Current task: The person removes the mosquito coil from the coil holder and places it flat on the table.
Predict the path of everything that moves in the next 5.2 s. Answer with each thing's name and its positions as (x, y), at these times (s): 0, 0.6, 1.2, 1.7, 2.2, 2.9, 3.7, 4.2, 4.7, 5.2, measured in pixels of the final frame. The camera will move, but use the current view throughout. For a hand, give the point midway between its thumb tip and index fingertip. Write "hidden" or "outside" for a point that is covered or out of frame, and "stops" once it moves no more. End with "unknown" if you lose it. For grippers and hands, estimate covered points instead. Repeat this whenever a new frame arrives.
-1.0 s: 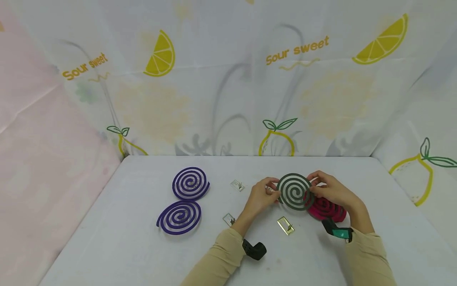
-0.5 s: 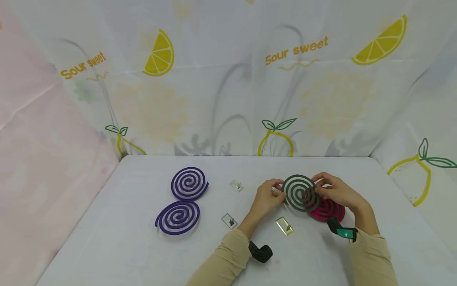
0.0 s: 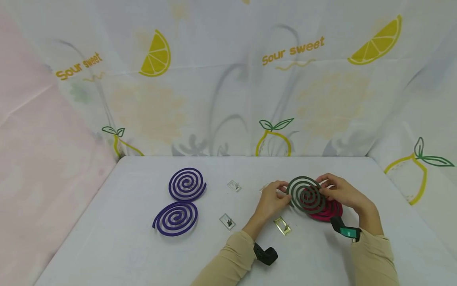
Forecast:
green mosquito coil: (306, 195) (312, 197) (317, 199) (319, 201) stops
left hand: (286, 192) (291, 194) (297, 196) (299, 199) (300, 199) (300, 200) (300, 199) (300, 197) (293, 190) (280, 186)
right hand: (315, 186) (320, 187) (325, 189) (327, 192) (327, 192) (327, 192) (326, 191) (325, 186) (316, 178) (304, 179)

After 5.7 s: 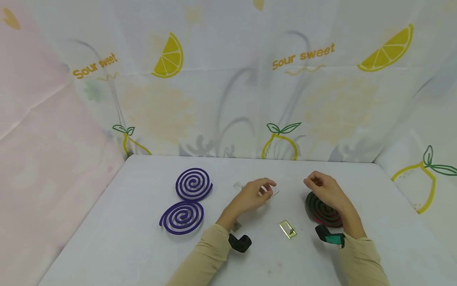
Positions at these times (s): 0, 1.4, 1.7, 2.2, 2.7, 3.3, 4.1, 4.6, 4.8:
left hand: (270, 190) (238, 191) (230, 192) (210, 189) (195, 189) (178, 193) (169, 203) stops
right hand: (302, 183) (283, 185) (277, 187) (267, 190) (252, 195) (237, 201) (216, 207) (208, 205) (204, 207)

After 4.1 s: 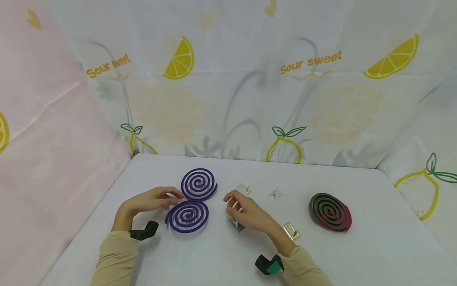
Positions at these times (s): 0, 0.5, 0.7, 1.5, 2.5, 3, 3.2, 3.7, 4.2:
purple mosquito coil: (188, 215) (188, 215) (188, 215) (188, 215) (187, 216) (187, 214) (188, 213) (189, 211) (197, 208)
right hand: (222, 207) (214, 205) (210, 206) (202, 215) (200, 214) (200, 212) (200, 211) (202, 207) (208, 201)

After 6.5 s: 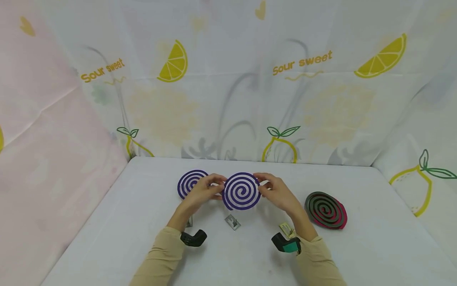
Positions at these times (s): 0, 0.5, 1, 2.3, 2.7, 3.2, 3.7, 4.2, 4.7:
purple mosquito coil: (241, 191) (247, 191) (254, 189) (272, 186) (281, 187) (293, 190) (304, 195) (315, 200) (321, 204)
left hand: (221, 185) (226, 184) (232, 183) (250, 181) (258, 182) (271, 186) (282, 191) (293, 197) (299, 202)
right hand: (252, 183) (256, 182) (263, 181) (282, 177) (292, 176) (303, 179) (312, 182) (320, 187) (326, 190)

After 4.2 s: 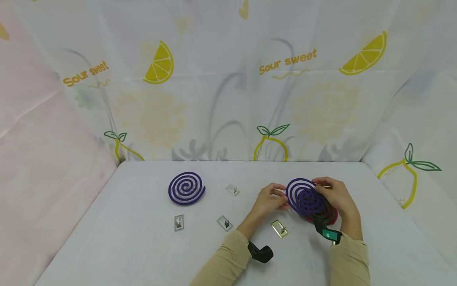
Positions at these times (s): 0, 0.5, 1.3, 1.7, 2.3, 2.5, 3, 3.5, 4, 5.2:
purple mosquito coil: (306, 197) (312, 201) (315, 206) stops
left hand: (284, 195) (290, 200) (293, 204) (293, 205) (289, 196) (287, 193) (273, 183) (256, 176) (239, 172) (206, 170)
right hand: (311, 184) (316, 187) (319, 191) (318, 192) (310, 178) (304, 175) (289, 173) (270, 174) (253, 177) (225, 182)

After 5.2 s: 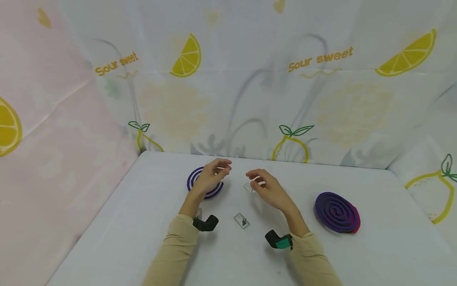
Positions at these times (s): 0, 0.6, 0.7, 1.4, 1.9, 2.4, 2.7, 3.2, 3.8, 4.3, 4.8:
purple mosquito coil: (204, 182) (204, 182) (204, 182) (204, 182) (203, 181) (203, 182) (204, 180) (211, 175) (221, 175) (228, 176) (234, 178)
left hand: (226, 166) (197, 163) (193, 164) (186, 174) (187, 174) (186, 175) (187, 172) (192, 169) (202, 168) (210, 169) (216, 170)
right hand: (245, 180) (225, 184) (222, 184) (216, 182) (214, 184) (213, 185) (215, 183) (222, 175) (231, 174) (239, 175) (245, 176)

